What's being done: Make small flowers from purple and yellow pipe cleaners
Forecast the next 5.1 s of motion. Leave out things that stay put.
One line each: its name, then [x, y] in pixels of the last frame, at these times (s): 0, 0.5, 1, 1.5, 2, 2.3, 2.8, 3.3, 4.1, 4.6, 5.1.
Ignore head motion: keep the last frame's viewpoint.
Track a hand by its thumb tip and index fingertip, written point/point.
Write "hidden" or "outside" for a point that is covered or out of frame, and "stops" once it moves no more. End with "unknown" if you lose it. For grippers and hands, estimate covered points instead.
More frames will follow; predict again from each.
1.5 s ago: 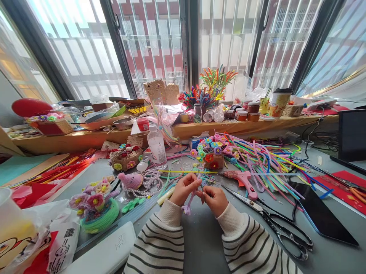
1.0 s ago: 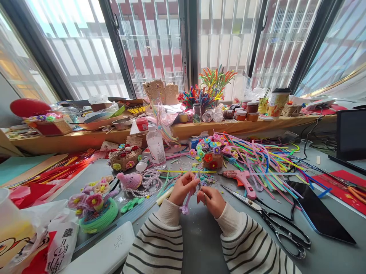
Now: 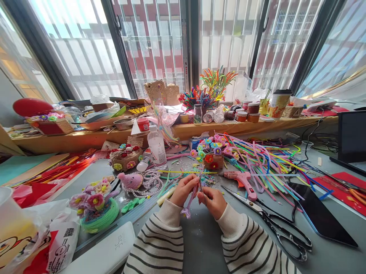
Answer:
purple pipe cleaner flower: [189, 203] [189, 206] [190, 206] [190, 206] [191, 205] [192, 205] [194, 207] stops

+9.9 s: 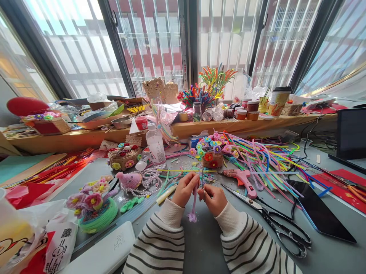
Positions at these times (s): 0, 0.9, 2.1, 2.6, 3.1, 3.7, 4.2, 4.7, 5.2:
purple pipe cleaner flower: [194, 207] [191, 200] [189, 202] [189, 204] [188, 204] [187, 206] stops

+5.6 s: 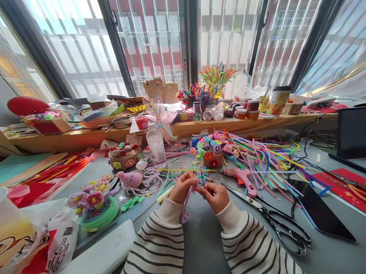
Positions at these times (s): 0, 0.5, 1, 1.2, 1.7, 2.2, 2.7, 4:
purple pipe cleaner flower: [186, 205] [186, 205] [186, 206] [186, 206] [186, 206] [186, 206] [198, 190] [187, 158]
left hand: [198, 179]/[192, 183] [198, 180]/[192, 183] [199, 180]/[193, 183] [200, 181]/[193, 183] [200, 181]/[193, 184] [199, 181]/[193, 184] [192, 172]/[192, 174] [191, 170]/[190, 169]
right hand: [198, 188]/[208, 199] [197, 190]/[208, 199] [194, 191]/[203, 196] [195, 191]/[205, 197] [197, 188]/[206, 198] [195, 191]/[203, 200] [199, 185]/[205, 196] [200, 185]/[201, 194]

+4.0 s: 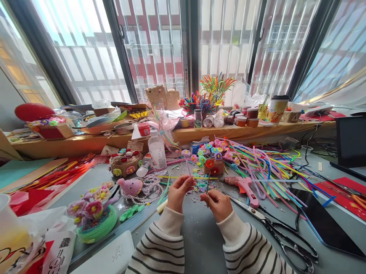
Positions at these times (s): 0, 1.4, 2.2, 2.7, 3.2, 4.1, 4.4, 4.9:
purple pipe cleaner flower: [188, 165] [190, 170] [180, 180] [181, 181] [181, 181] [179, 182] [182, 180] [182, 179]
small metal snips: [208, 187] [204, 192] [194, 204] [190, 212] [191, 209] [193, 207] [191, 209] [194, 204]
left hand: [192, 178]/[191, 177] [197, 181]/[195, 183] [178, 174]/[179, 176] [179, 174]/[181, 176] [177, 174]/[179, 174] [174, 173]/[177, 174] [179, 174]/[181, 175] [179, 174]/[180, 175]
right hand: [201, 194]/[202, 203] [198, 198]/[200, 205] [194, 217]/[194, 225] [186, 229]/[197, 230] [186, 226]/[200, 225] [189, 221]/[201, 224] [192, 226]/[198, 230] [190, 217]/[201, 226]

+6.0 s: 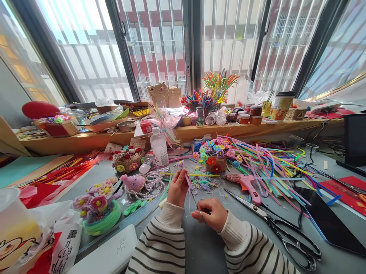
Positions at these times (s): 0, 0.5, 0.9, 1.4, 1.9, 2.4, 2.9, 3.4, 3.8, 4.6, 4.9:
purple pipe cleaner flower: [186, 175] [186, 172] [190, 175] [185, 172] [191, 175] [188, 174] [186, 173] [184, 173] [179, 173] [190, 180] [193, 185]
small metal snips: [194, 201] [195, 200] [197, 201] [197, 199] [196, 201] [197, 199] [198, 196] [200, 194] [205, 188] stops
left hand: [185, 172]/[186, 171] [186, 172]/[186, 169] [190, 174]/[190, 173] [185, 172]/[185, 170] [190, 174]/[192, 172] [189, 173]/[188, 171] [185, 172]/[185, 170] [185, 172]/[185, 171] [181, 171]/[183, 169] [191, 175]/[193, 169] [196, 177]/[195, 174]
right hand: [190, 215]/[204, 222] [190, 211]/[204, 219] [193, 212]/[203, 221] [192, 207]/[203, 221] [196, 212]/[200, 222] [191, 208]/[203, 220] [192, 205]/[204, 218] [194, 201]/[202, 215] [198, 194]/[202, 209] stops

